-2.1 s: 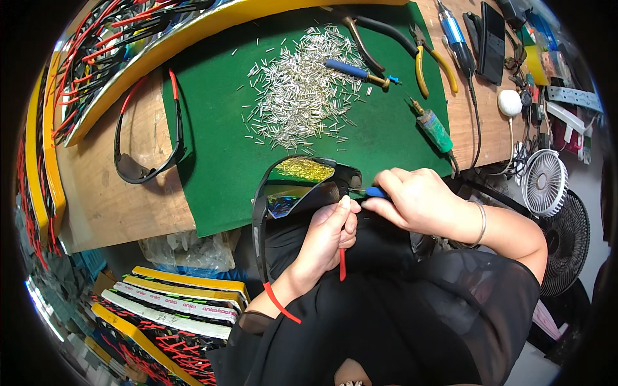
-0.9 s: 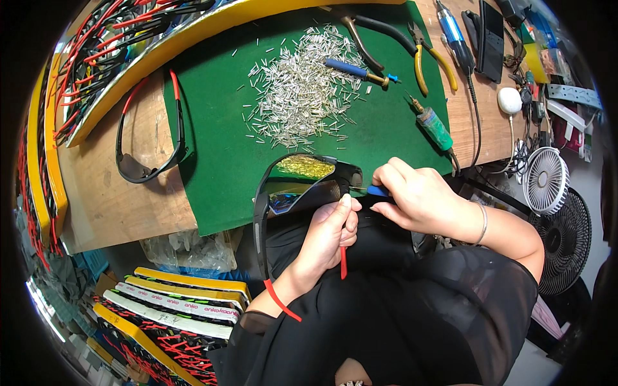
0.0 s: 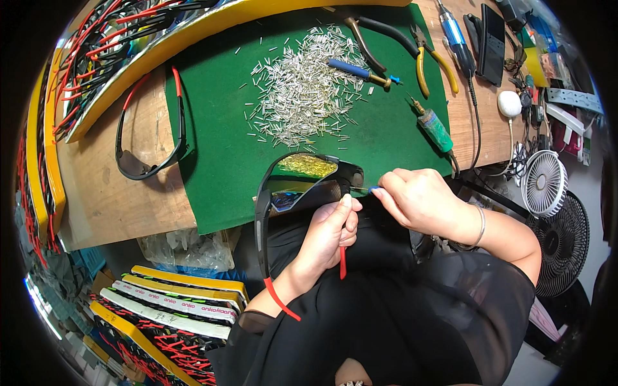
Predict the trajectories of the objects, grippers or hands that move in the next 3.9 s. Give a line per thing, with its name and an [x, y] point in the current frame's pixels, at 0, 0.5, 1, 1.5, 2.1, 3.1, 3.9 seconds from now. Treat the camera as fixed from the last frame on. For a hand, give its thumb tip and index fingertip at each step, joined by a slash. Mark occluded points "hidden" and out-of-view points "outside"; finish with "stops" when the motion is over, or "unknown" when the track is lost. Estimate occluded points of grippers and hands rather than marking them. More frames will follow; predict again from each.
black sunglasses with mirrored lens and red tips: [299, 180] [290, 157] [317, 241] [237, 205] [285, 213] [283, 204] [303, 215]
blue and brass screwdriver: [375, 189] [379, 124] [365, 111] stops
yellow-handled cutting pliers: [431, 60] [431, 60] [420, 53] [442, 176] [363, 224] [360, 223] [374, 235]
left hand: [344, 195]/[357, 206] [355, 204]/[365, 195] [329, 189]/[348, 192] [304, 183]/[318, 187] [305, 192]/[321, 191] [306, 188]/[322, 201] [306, 194]/[319, 196]
right hand: [382, 201]/[387, 185] [387, 136]/[383, 114] [415, 70]/[434, 65] [434, 197]/[437, 152] [362, 244]/[349, 209] [361, 237]/[351, 208] [369, 245]/[361, 221]

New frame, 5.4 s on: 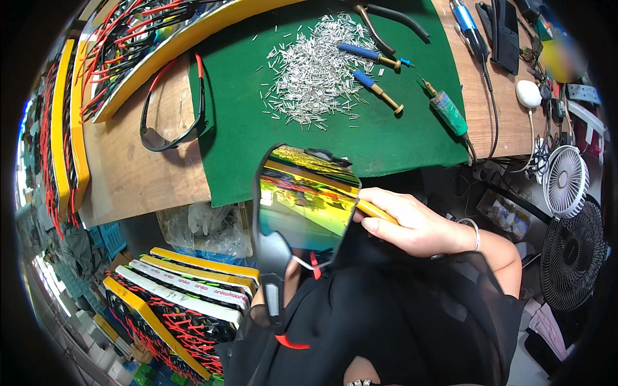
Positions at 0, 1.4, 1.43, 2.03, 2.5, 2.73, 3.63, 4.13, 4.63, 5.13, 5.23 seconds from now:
black sunglasses with mirrored lens and red tips: [304, 203] [265, 182] [265, 177] [300, 199] [300, 198] [307, 200] [306, 191] [302, 185] [320, 203] [309, 190] [309, 195]
yellow-handled cutting pliers: [374, 210] [371, 205] [371, 205] [381, 205] [381, 209] [382, 205] [386, 210] [380, 207] [390, 214] [385, 215] [392, 212]
left hand: [306, 175]/[320, 177] [316, 167]/[330, 178] [317, 166]/[330, 179] [312, 166]/[329, 176] [314, 167]/[330, 180] [318, 167]/[332, 183] [318, 169]/[335, 180] [329, 171]/[340, 188] [318, 175]/[330, 189] [330, 178]/[343, 193] [326, 178]/[342, 183]
right hand: [368, 223]/[357, 203] [371, 218]/[365, 185] [374, 215]/[368, 183] [370, 220]/[362, 194] [370, 228]/[364, 193] [374, 217]/[359, 205] [376, 230]/[371, 195] [382, 217]/[378, 184] [381, 231]/[370, 200] [383, 227]/[376, 194] [385, 230]/[371, 207]

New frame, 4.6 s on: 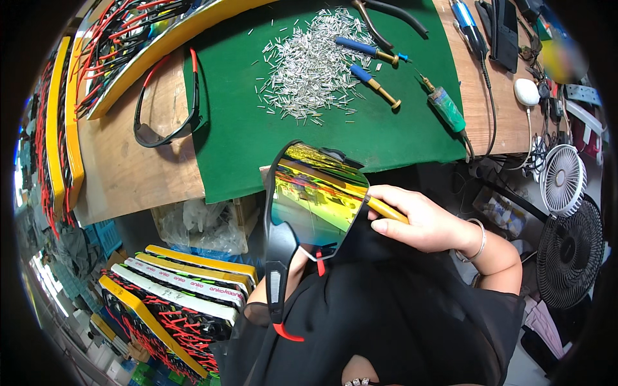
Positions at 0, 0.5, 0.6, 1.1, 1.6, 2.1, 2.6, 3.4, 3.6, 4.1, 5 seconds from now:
black sunglasses with mirrored lens and red tips: [314, 200] [302, 187] [303, 192] [296, 187] [311, 191] [301, 197] [316, 201] [259, 197] [318, 204] [305, 201] [286, 189]
left hand: [312, 172]/[324, 185] [323, 175]/[337, 189] [320, 174]/[336, 179] [323, 173]/[339, 182] [320, 171]/[334, 185] [316, 173]/[333, 180] [313, 171]/[335, 179] [306, 169]/[322, 177] [312, 170]/[332, 180] stops

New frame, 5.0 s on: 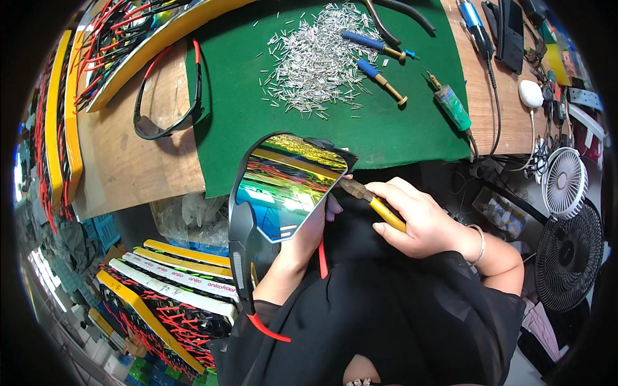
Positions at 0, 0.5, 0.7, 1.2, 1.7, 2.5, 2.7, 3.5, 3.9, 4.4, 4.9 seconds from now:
black sunglasses with mirrored lens and red tips: [287, 186] [303, 195] [298, 192] [283, 180] [240, 156] [380, 176] [379, 142] [373, 157] [354, 165] [331, 170] [299, 163]
yellow-handled cutting pliers: [380, 207] [386, 204] [384, 201] [375, 206] [454, 155] [456, 52] stops
green electric screwdriver: [451, 106] [451, 106] [451, 106] [451, 106] [451, 106] [451, 106] [451, 106] [451, 106] [451, 106] [442, 100] [381, 124]
left hand: [324, 168]/[337, 181] [316, 171]/[330, 184] [308, 166]/[326, 169] [294, 160]/[312, 168] [307, 154]/[321, 168] [366, 178]/[376, 176] [361, 185]/[372, 174] [358, 184]/[369, 179] [363, 179]/[376, 189] [351, 178]/[363, 190] [334, 165]/[350, 174]
right hand: [380, 228]/[369, 189] [380, 223]/[362, 202] [380, 221]/[362, 205] [379, 218]/[368, 188] [446, 172]/[449, 128] [393, 159]/[380, 139] [381, 148]/[374, 142] [376, 157]/[367, 145] [375, 172]/[370, 160] [430, 105]/[436, 80] [369, 144]/[364, 111]

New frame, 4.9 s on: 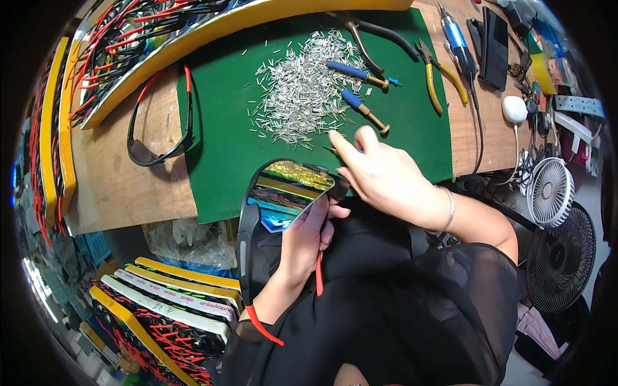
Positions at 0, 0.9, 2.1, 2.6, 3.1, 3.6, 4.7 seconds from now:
black sunglasses with mirrored lens and red tips: [285, 193] [301, 190] [315, 186] [314, 187] [311, 183] [318, 182] [293, 189]
green electric screwdriver: [361, 152] [388, 158] [388, 215] [388, 210] [374, 208] [369, 207] [371, 198]
left hand: [318, 194]/[333, 201] [342, 202]/[353, 210] [339, 198]/[355, 208] [338, 196]/[355, 207] [337, 196]/[352, 205] [337, 198]/[352, 207] [338, 200]/[348, 204]
right hand: [351, 172]/[345, 141] [376, 169]/[365, 145] [386, 222]/[364, 206] [381, 215]/[369, 201] [379, 211]/[382, 207] [374, 213]/[374, 202] [375, 207]/[379, 190]

